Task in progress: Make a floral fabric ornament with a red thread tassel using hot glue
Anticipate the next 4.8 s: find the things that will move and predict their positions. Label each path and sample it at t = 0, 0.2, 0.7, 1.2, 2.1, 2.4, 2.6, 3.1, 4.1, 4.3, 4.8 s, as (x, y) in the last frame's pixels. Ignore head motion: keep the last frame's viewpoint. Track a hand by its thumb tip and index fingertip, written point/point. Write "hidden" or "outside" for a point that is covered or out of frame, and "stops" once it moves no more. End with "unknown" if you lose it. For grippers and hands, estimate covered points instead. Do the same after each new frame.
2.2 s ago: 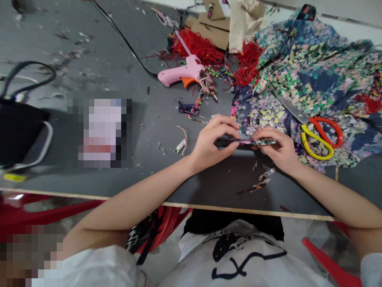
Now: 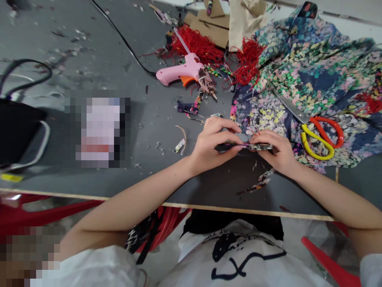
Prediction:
floral fabric-covered ornament piece: (245, 147) (245, 146) (245, 147) (243, 146) (242, 148) (248, 150) (248, 150) (247, 148) (246, 155) (246, 158) (246, 161)
left hand: (241, 146)/(242, 145) (240, 145)/(240, 144) (241, 146)/(240, 146) (240, 149)/(240, 144) (240, 151)/(244, 136) (244, 148)/(244, 148) (243, 148)/(245, 147) (241, 145)/(242, 147) (241, 148)/(240, 154) (242, 150)/(238, 155) (244, 154)/(237, 156)
right hand: (258, 147)/(249, 147) (258, 147)/(249, 147) (258, 148)/(248, 148) (259, 149)/(248, 147) (258, 150)/(247, 150) (257, 151)/(247, 150) (258, 151)/(247, 150) (255, 149)/(248, 146) (250, 151)/(250, 147) stops

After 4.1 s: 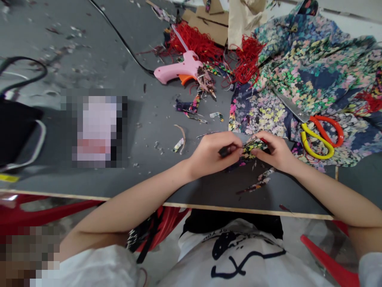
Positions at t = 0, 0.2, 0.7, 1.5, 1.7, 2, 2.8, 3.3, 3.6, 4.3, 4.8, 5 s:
floral fabric-covered ornament piece: (246, 155) (246, 157) (246, 161) (245, 162) (246, 162) (245, 163) stops
right hand: (249, 150)/(250, 146) (250, 149)/(249, 140) (251, 150)/(247, 142) (249, 152)/(244, 145) (249, 152)/(243, 145) (248, 153)/(243, 147) (247, 153)/(242, 147) (246, 154)/(241, 149) stops

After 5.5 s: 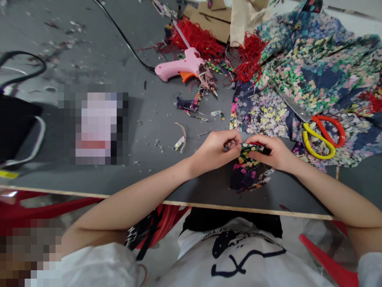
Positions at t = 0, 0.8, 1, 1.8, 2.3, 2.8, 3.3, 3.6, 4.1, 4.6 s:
floral fabric-covered ornament piece: (246, 165) (246, 162) (249, 155) (252, 152) (252, 152) (252, 151) (251, 150) (251, 147) (252, 145) (252, 144)
left hand: (239, 147)/(236, 151) (241, 141)/(237, 146) (240, 135)/(235, 140) (242, 128)/(235, 139) (235, 129)/(233, 140) (243, 137)/(231, 148) (244, 135)/(229, 147) (248, 138)/(233, 145) (248, 136)/(232, 145) (250, 142)/(232, 154)
right hand: (246, 153)/(241, 148) (249, 150)/(244, 140) (255, 143)/(251, 124) (253, 142)/(270, 148) (253, 142)/(271, 148) (254, 139)/(271, 146) (253, 143)/(267, 150) (255, 140)/(270, 150) (256, 138)/(270, 148) (256, 137)/(271, 147)

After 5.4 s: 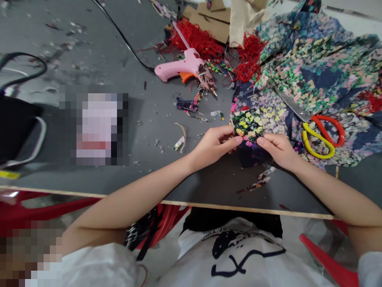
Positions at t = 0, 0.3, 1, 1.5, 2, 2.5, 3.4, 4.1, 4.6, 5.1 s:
floral fabric-covered ornament piece: (250, 140) (253, 144) (251, 146) (252, 143) (252, 143) (252, 141) (250, 128) (248, 128) (250, 125) (251, 124)
left hand: (248, 140)/(238, 144) (251, 146)/(234, 153) (247, 138)/(235, 147) (246, 135)/(236, 150) (249, 142)/(230, 149) (251, 147)/(229, 155) (247, 142)/(235, 142) (244, 141)/(232, 140) (245, 140)/(232, 141) (244, 141)/(234, 143)
right hand: (257, 138)/(273, 149) (256, 138)/(266, 148) (256, 138)/(267, 149) (258, 136)/(271, 148) (258, 136)/(272, 148) (259, 135)/(273, 147) (256, 137)/(267, 149) (254, 139)/(267, 150) (253, 143)/(264, 150) (252, 142)/(262, 151)

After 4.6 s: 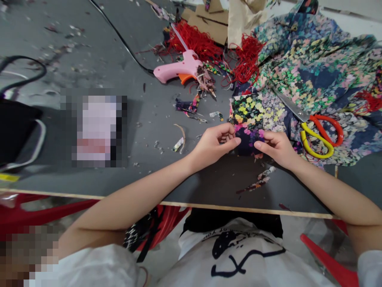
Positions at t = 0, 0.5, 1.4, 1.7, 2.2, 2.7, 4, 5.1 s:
floral fabric-covered ornament piece: (248, 125) (249, 124) (252, 121) (253, 119) (253, 119) (254, 119) (247, 127) (243, 133)
left hand: (244, 141)/(231, 142) (243, 141)/(233, 143) (245, 140)/(233, 142) (244, 142)/(233, 143) (242, 142)/(232, 143) (242, 143)/(232, 145) (245, 140)/(228, 139) (238, 132)/(230, 132)
right hand: (252, 143)/(263, 150) (251, 142)/(261, 151) (251, 145)/(259, 151) (251, 142)/(265, 152) (251, 142)/(259, 154) (251, 141)/(258, 153) (249, 148)/(257, 159) (249, 151)/(258, 159)

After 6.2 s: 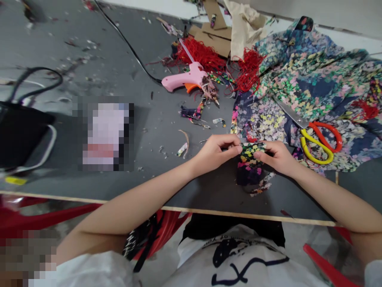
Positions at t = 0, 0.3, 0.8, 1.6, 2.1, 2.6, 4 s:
floral fabric-covered ornament piece: (251, 163) (250, 165) (250, 164) (253, 139) (247, 143) (248, 145) (245, 151)
left hand: (243, 148)/(235, 154) (243, 148)/(237, 154) (244, 147)/(236, 153) (241, 137)/(232, 139) (234, 133)/(233, 135) (236, 134)/(231, 140) unknown
right hand: (251, 154)/(263, 160) (251, 155)/(264, 160) (251, 152)/(258, 157) (264, 139)/(262, 146) (269, 139)/(264, 128) (258, 142)/(253, 143) (253, 149)/(248, 150)

